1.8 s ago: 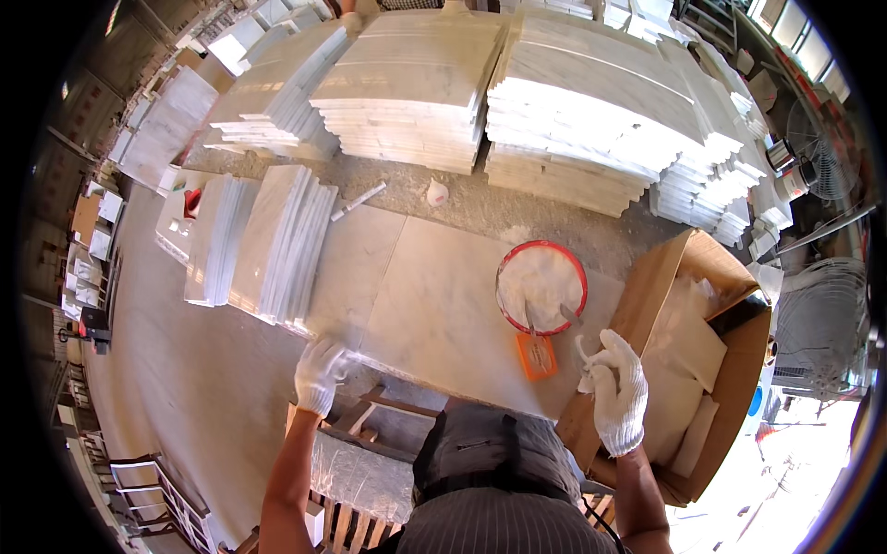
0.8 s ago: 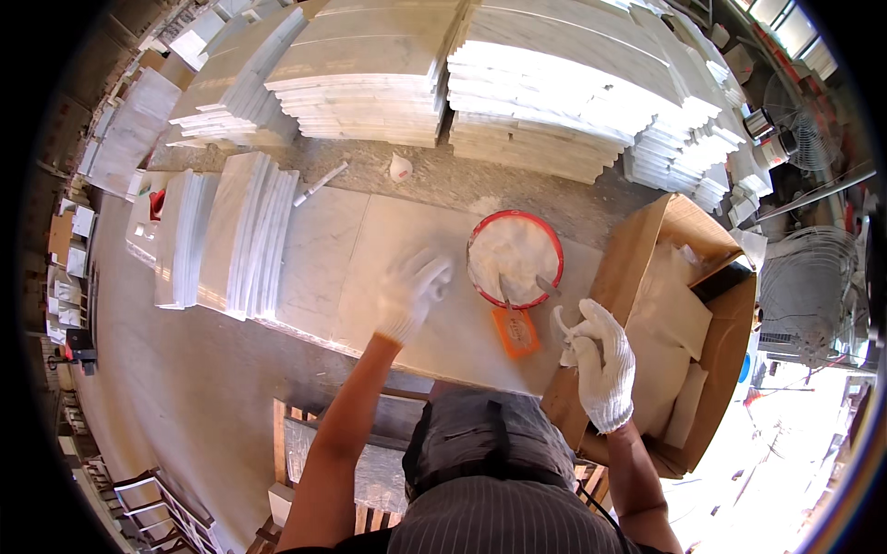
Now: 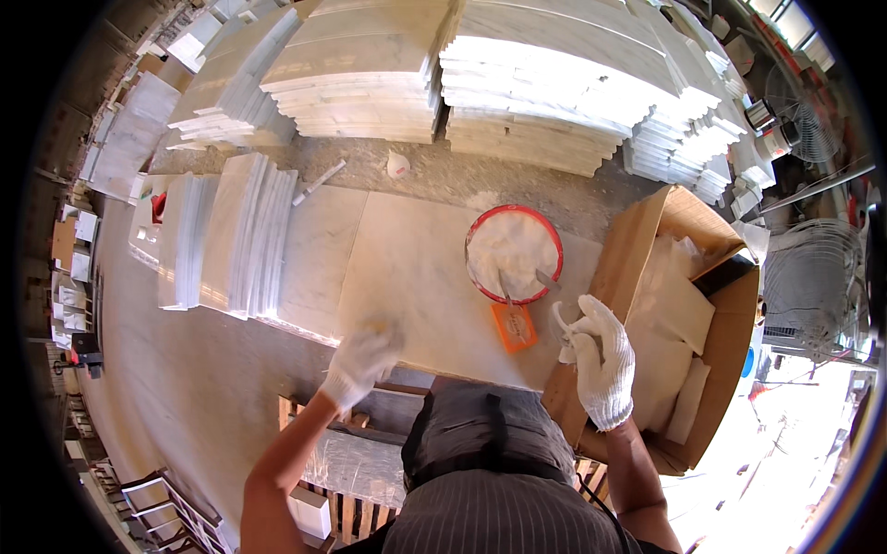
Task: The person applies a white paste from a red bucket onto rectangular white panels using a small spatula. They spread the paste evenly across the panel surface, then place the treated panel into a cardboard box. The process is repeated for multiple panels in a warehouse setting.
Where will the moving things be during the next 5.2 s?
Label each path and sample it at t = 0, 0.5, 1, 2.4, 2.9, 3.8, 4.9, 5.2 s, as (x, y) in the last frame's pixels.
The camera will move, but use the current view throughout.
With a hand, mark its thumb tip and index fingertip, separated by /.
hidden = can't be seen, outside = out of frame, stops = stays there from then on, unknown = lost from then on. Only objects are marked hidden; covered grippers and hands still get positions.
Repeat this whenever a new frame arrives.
crumpled off-white wiping cloth: (378, 338) (412, 274) (437, 333) (419, 347) (382, 219) (335, 165) (346, 163) (346, 163)
small thin white scrap: (565, 332) (557, 329) (558, 328) (563, 327) (560, 326) (566, 321) (479, 199) (472, 190)
left hand: (386, 358)/(392, 358) (428, 288)/(430, 271) (444, 362)/(452, 353) (421, 370)/(434, 370) (387, 231)/(398, 222) (344, 199)/(348, 175) (394, 349)/(390, 332) (384, 334)/(383, 322)
right hand: (580, 337)/(580, 306) (579, 332)/(577, 298) (570, 334)/(573, 302) (581, 336)/(584, 300) (579, 331)/(580, 298) (581, 332)/(585, 301) (480, 200)/(476, 188) (471, 177)/(479, 159)

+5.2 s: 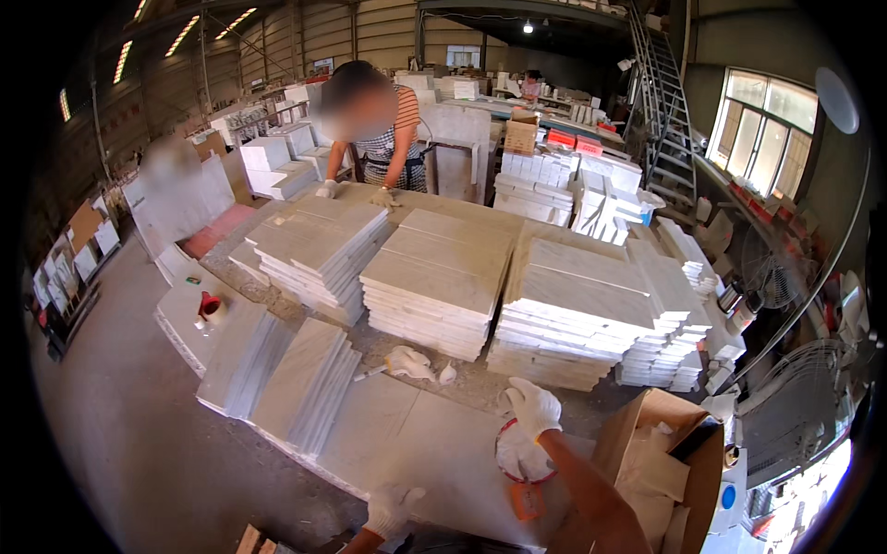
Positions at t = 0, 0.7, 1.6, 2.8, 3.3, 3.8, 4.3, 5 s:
left hand: (415, 497)/(415, 489) (423, 439)/(421, 416) (568, 509)/(563, 487) (586, 517)/(576, 486) (574, 514)/(559, 500) (584, 510)/(573, 495) (575, 514)/(564, 501) (674, 426)/(667, 416)
right hand: (509, 393)/(514, 380) (443, 468)/(423, 450) (659, 553)/(665, 534) (688, 543)/(676, 530) (663, 552)/(654, 542) outside/(664, 545) (762, 356)/(754, 345) (704, 335)/(699, 327)

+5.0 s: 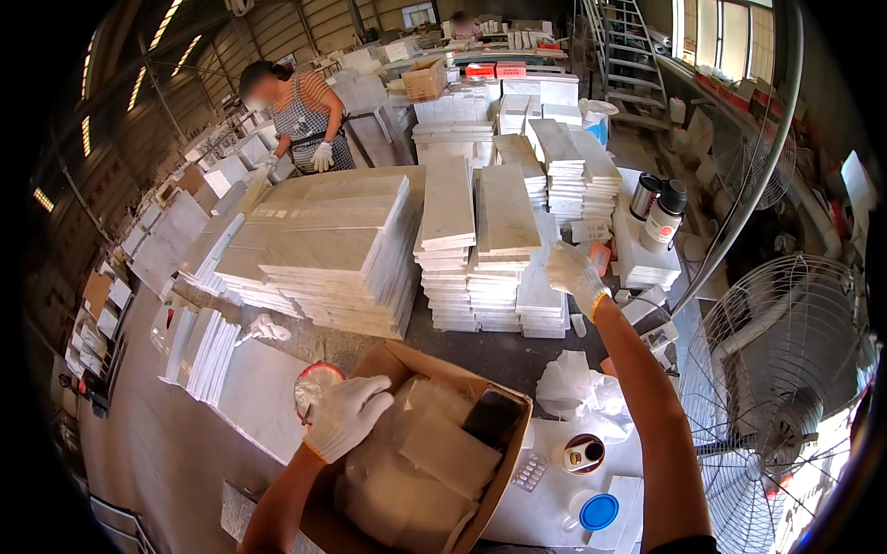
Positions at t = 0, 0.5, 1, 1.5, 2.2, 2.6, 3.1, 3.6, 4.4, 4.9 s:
bundle of white marble panels: (507, 211) (509, 212) (498, 214) (506, 215) (506, 220) (520, 235) (511, 245) (533, 269) (435, 426) (274, 539)
left hand: (387, 398)/(383, 383) (488, 299)/(468, 273) (487, 273)/(462, 264) (494, 271)/(477, 266) (491, 335)/(486, 318) (492, 333)/(486, 316) (481, 277)/(486, 286) (503, 302)/(499, 319) (422, 504)/(410, 446) outside
right hand: (555, 260)/(546, 250) (535, 248)/(541, 230) (521, 237)/(513, 242) (530, 236)/(524, 244) (512, 218)/(517, 236) (527, 220)/(532, 231) (519, 240)/(511, 239) (544, 270)/(532, 268) (479, 487)/(478, 450) outside

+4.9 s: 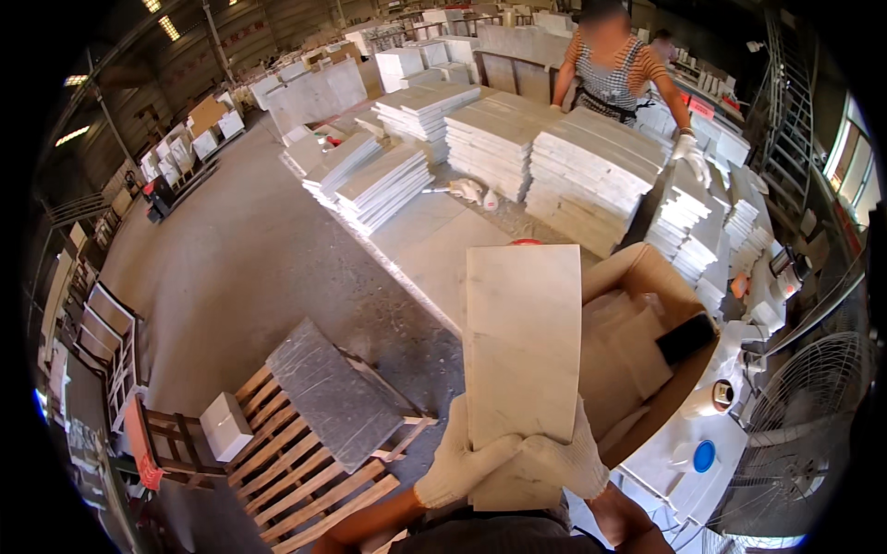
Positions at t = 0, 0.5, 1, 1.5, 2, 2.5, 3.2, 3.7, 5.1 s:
bundle of white marble panels: (523, 367) (459, 346) (446, 303) (447, 247) (458, 246) (465, 243) (464, 258) (478, 244) (478, 244)
left hand: (518, 443)/(489, 399) (456, 403)/(448, 370) (430, 346)/(430, 328) (432, 262)/(440, 271) (445, 254)/(449, 267) (456, 252)/(458, 262) (445, 271)/(433, 259) (445, 263)/(444, 251) (697, 196)/(696, 199)
right hand: (522, 444)/(534, 398) (459, 402)/(466, 370) (438, 339)/(464, 334) (435, 262)/(452, 275) (451, 255)/(455, 266) (443, 272)/(440, 292) (438, 267)/(450, 278) (680, 257)/(688, 261) (707, 209)/(704, 228)

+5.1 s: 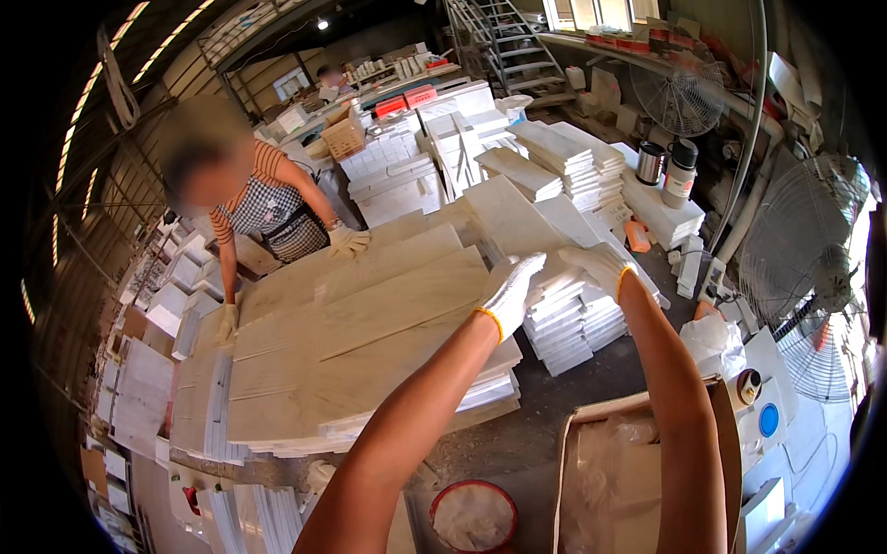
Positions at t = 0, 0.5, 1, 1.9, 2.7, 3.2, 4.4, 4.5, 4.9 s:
bundle of white marble panels: (518, 226) (519, 226) (513, 224) (540, 200) (343, 509) outside (404, 546) stops
left hand: (543, 261)/(538, 257) (534, 254)/(525, 252) (532, 246)/(528, 248) (546, 230)/(546, 230) (362, 549)/(359, 538) outside (393, 552)/(373, 540) (382, 544)/(364, 525) (390, 544)/(373, 523)
right hand: (561, 254)/(571, 270) (564, 231)/(564, 248) (552, 225)/(547, 232) (588, 239)/(580, 233) outside/(476, 551) outside outside outside outside

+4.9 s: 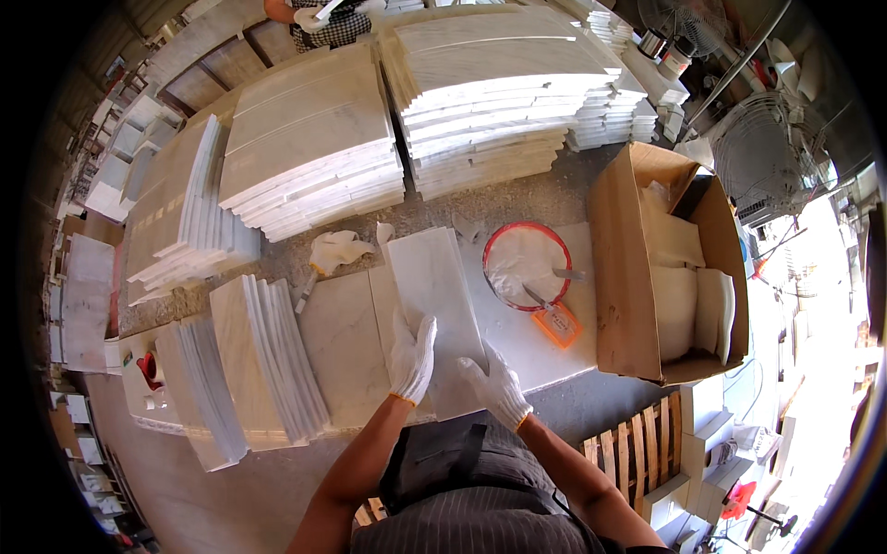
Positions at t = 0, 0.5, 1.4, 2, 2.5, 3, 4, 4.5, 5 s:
small white glue bottle: (384, 233) (384, 233) (384, 233) (384, 233) (384, 233) (384, 233) (384, 233) (384, 233) (348, 231)
left hand: (430, 320)/(396, 304) (395, 439)/(392, 426) (408, 516)/(395, 517) (399, 485)/(393, 484) (383, 484)/(381, 476) (401, 464)/(395, 450) (385, 363)/(376, 351) (378, 248)/(365, 233) (362, 229)/(356, 227)
right hand: (461, 361)/(477, 341) (542, 396)/(535, 388) (539, 473)/(545, 474) (549, 453)/(554, 449) (553, 425)/(549, 436) (560, 402)/(555, 412) stops

